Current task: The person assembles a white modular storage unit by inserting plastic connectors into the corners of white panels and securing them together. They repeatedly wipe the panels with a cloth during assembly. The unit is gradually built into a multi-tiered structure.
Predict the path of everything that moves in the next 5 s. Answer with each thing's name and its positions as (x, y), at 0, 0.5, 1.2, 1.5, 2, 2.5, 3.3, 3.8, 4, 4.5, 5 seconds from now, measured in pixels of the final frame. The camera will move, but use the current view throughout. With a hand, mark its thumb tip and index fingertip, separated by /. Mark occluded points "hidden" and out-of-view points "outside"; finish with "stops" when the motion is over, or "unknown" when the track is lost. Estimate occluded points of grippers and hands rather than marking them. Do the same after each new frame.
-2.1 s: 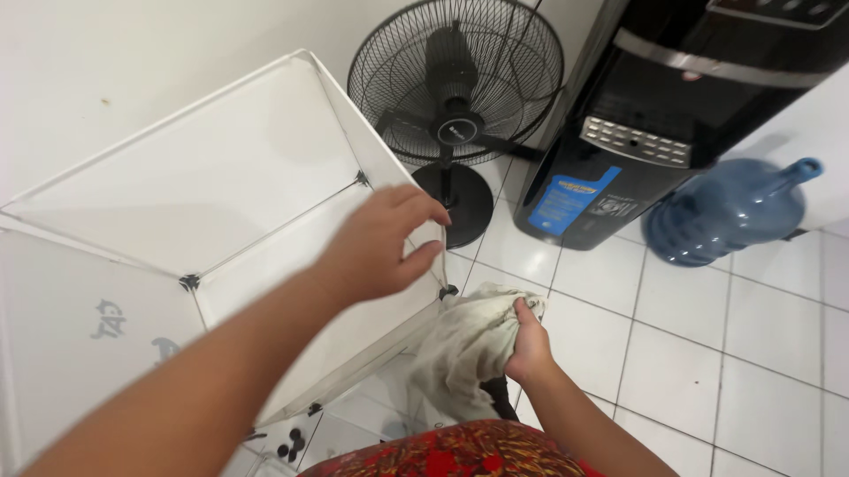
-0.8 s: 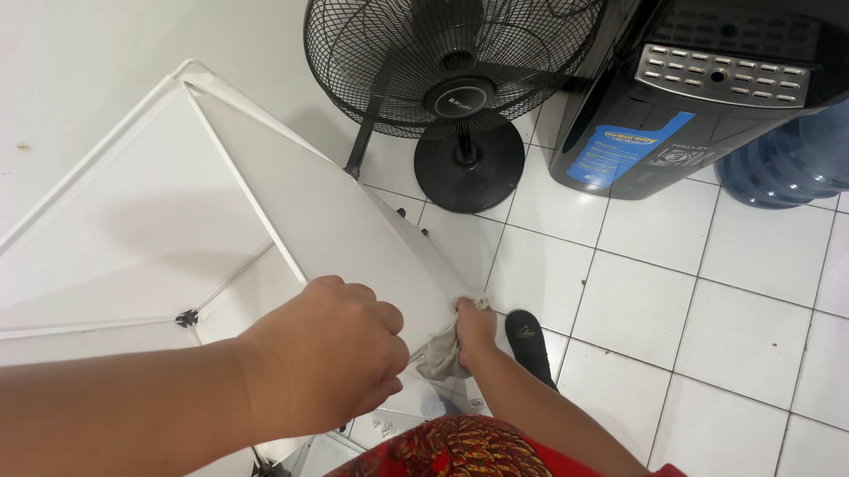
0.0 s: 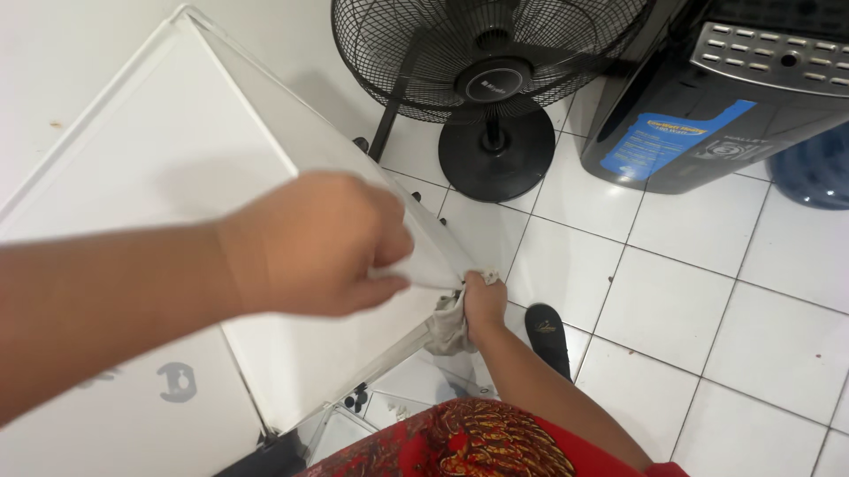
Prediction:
grey-white cloth: (448, 325) (453, 329) (473, 352) (463, 350) (443, 371) (455, 374) (459, 408) (443, 415) (447, 409) (446, 409) (463, 441)
plain white plastic panel: (325, 152) (323, 212) (310, 192) (310, 192) (310, 192) (304, 171) (297, 304) (299, 309) (278, 335) (306, 323) (340, 257)
left hand: (390, 302)/(366, 284) (385, 359)/(368, 354) (441, 345)/(429, 326) (450, 333)/(453, 311) (417, 373)/(411, 349) (428, 383)/(414, 365) (463, 408)/(433, 400) (462, 384)/(416, 388) (465, 376)/(425, 389) (457, 375)/(438, 389) (450, 419)/(440, 427)
right hand: (468, 277)/(465, 280) (468, 277)/(467, 284) (499, 311)/(481, 311) (482, 337)/(468, 309) (363, 385)/(299, 370) (400, 320)/(360, 309) outside outside outside outside (325, 351)/(330, 328)

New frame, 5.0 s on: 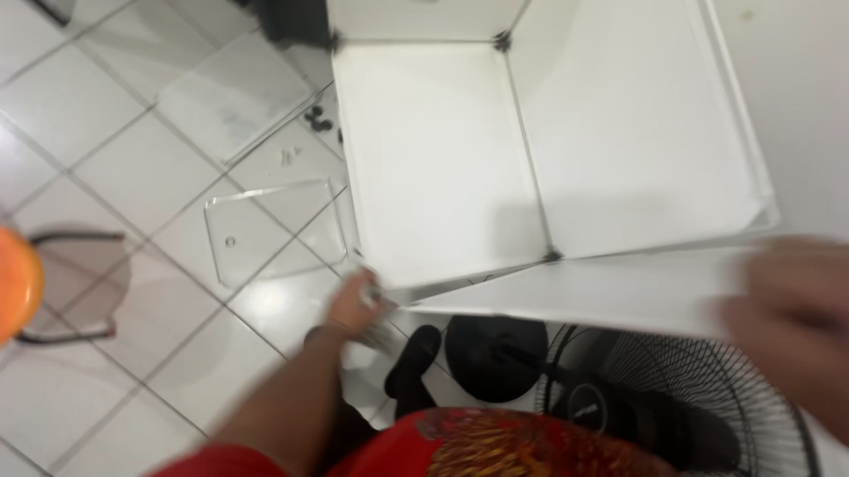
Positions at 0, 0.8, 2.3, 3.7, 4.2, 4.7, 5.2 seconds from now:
grey-white cloth: (371, 318) (357, 274) (331, 320) (130, 129) (118, 95) (134, 140) (196, 189)
plain white plastic panel: (610, 291) (644, 289) (529, 176) (271, 155) (260, 138) (253, 148) (253, 148)
left hand: (396, 313)/(385, 298) (392, 318)/(388, 283) (312, 257)/(338, 257) (130, 110)/(127, 101) (108, 103)/(103, 95) (125, 144)/(119, 134) (183, 189)/(183, 180)
right hand: (665, 347)/(689, 362) (739, 367)/(791, 364) (804, 267)/(741, 234) (262, 172)/(273, 167) (236, 153)/(249, 155) (247, 219)/(245, 224) (281, 267)/(283, 263)

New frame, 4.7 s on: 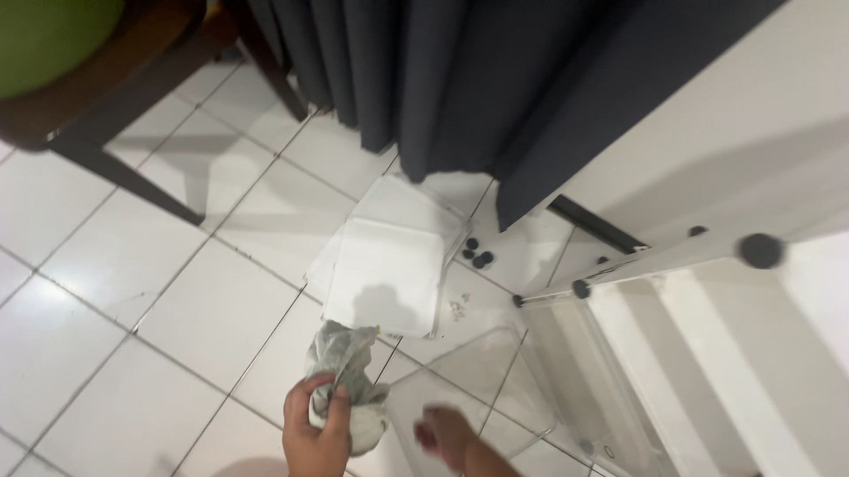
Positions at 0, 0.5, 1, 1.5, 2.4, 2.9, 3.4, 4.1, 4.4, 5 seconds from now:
grey-white cloth: (348, 382) (432, 427) outside outside (814, 189) (793, 226) (823, 243) outside outside outside
white modular shelf unit: (756, 371) (756, 371) (756, 371) (756, 371) (756, 371) outside outside outside outside outside
left hand: (340, 393)/(328, 380) (420, 435)/(413, 419) outside outside outside outside/(846, 43) outside outside outside outside
right hand: (429, 402)/(422, 406) outside outside outside outside outside outside outside outside outside

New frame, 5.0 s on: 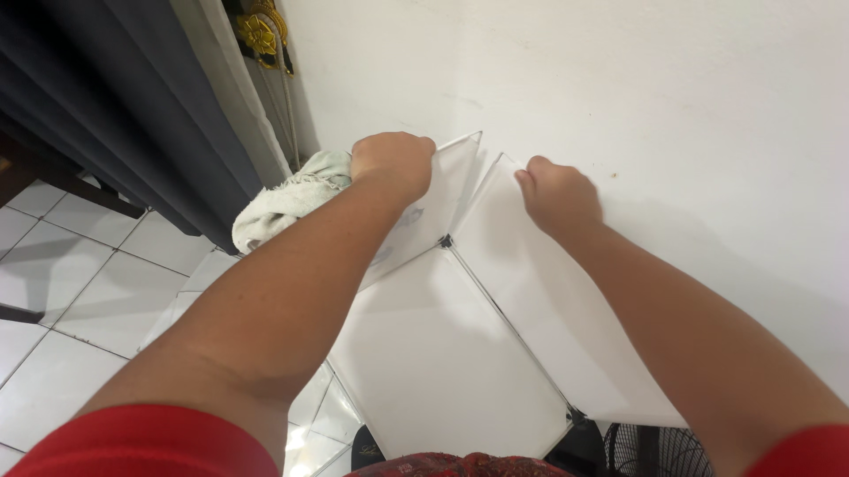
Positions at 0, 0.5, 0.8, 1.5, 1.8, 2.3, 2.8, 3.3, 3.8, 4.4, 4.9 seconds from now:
grey-white cloth: (285, 203) (281, 201) (284, 175) (305, 180) (244, 212) outside outside outside (3, 438) (17, 371) (20, 329)
larger plain white plastic panel: (550, 298) (605, 251) (632, 241) (710, 235) (572, 240) (338, 288) (207, 351) (123, 346) (217, 305) (189, 289) (189, 276)
white panel with CAT print: (411, 219) (394, 222) (378, 221) (374, 225) (260, 130) stops
left hand: (402, 168)/(416, 163) (402, 167)/(399, 156) (380, 157)/(388, 146) (379, 140)/(366, 127) (222, 177)/(216, 171) (83, 374)/(131, 355) outside outside outside (5, 344)/(13, 346) (7, 312)/(15, 313)
right hand: (531, 163)/(546, 172) (652, 168)/(663, 177) (734, 238)/(742, 253) outside (775, 254)/(749, 254) (484, 265)/(465, 261) (304, 271)/(303, 273) (220, 382)/(232, 361) (255, 332)/(264, 322) (199, 301)/(210, 297) (202, 309)/(217, 307)

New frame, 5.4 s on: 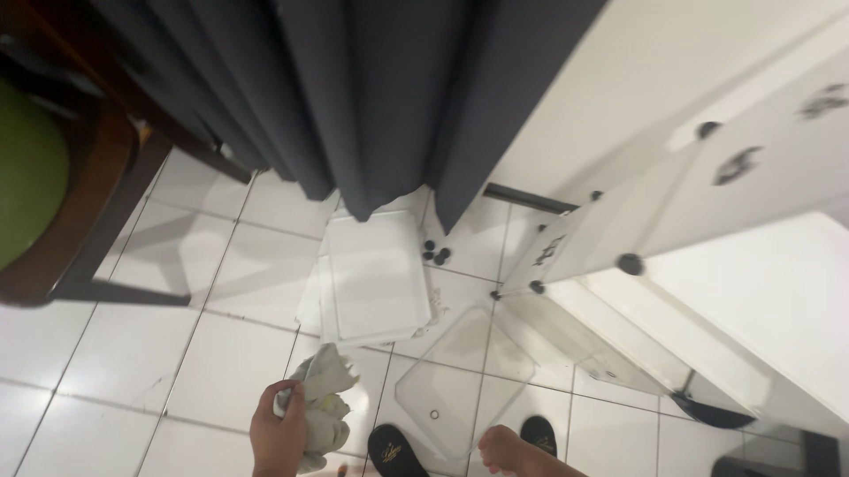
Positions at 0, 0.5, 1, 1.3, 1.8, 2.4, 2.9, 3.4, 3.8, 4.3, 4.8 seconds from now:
grey-white cloth: (322, 401) (529, 387) outside (817, 348) (753, 335) (712, 306) (683, 291) (732, 295) outside hidden hidden
white panel with CAT print: (756, 152) (756, 152) (756, 152) (786, 122) (833, 122) outside outside outside (814, 132) (805, 103) (779, 126)
white modular shelf unit: (743, 311) (743, 311) (743, 311) (743, 311) (743, 311) (743, 311) (743, 311) (743, 311) (743, 311) (743, 311) (743, 291)
left hand: (299, 387)/(296, 384) (431, 306)/(426, 301) (666, 248)/(647, 233) (633, 273)/(602, 246) (630, 278)/(602, 263) (626, 272)/(608, 258) (624, 264)/(605, 251) (626, 275)/(604, 249) (724, 169)/(698, 167) outside outside
right hand: (479, 449)/(477, 448) (585, 379)/(575, 363) outside outside outside outside outside outside outside (789, 200)/(791, 183) (790, 194)/(780, 203)

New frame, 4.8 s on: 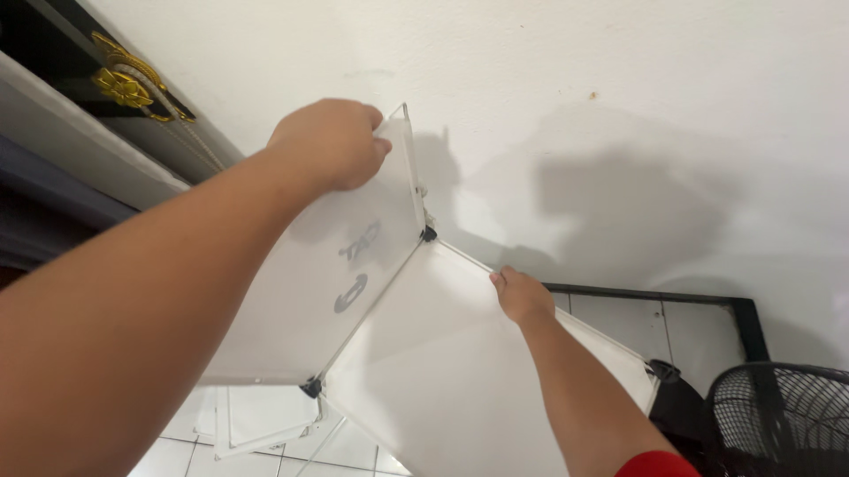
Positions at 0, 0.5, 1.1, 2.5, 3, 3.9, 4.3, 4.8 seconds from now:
grey-white cloth: hidden hidden hidden (143, 345) outside outside stops
white panel with CAT print: (338, 265) (328, 296) (273, 267) (332, 285) (332, 285) (211, 380) (195, 386) (185, 469)
white modular shelf unit: (471, 378) (470, 374) (466, 376) (468, 364) (462, 402) stops
left hand: (380, 145)/(368, 139) (375, 188)/(365, 188) (266, 143)/(247, 138) (276, 192)/(271, 196) (184, 424)/(190, 411) (289, 413)/(280, 405) (279, 417)/(272, 412) (277, 420)/(272, 411)
right hand: (495, 274)/(505, 278) (489, 273)/(495, 289) (485, 277)/(495, 289) (484, 269)/(496, 270) (311, 470)/(299, 397) outside outside outside

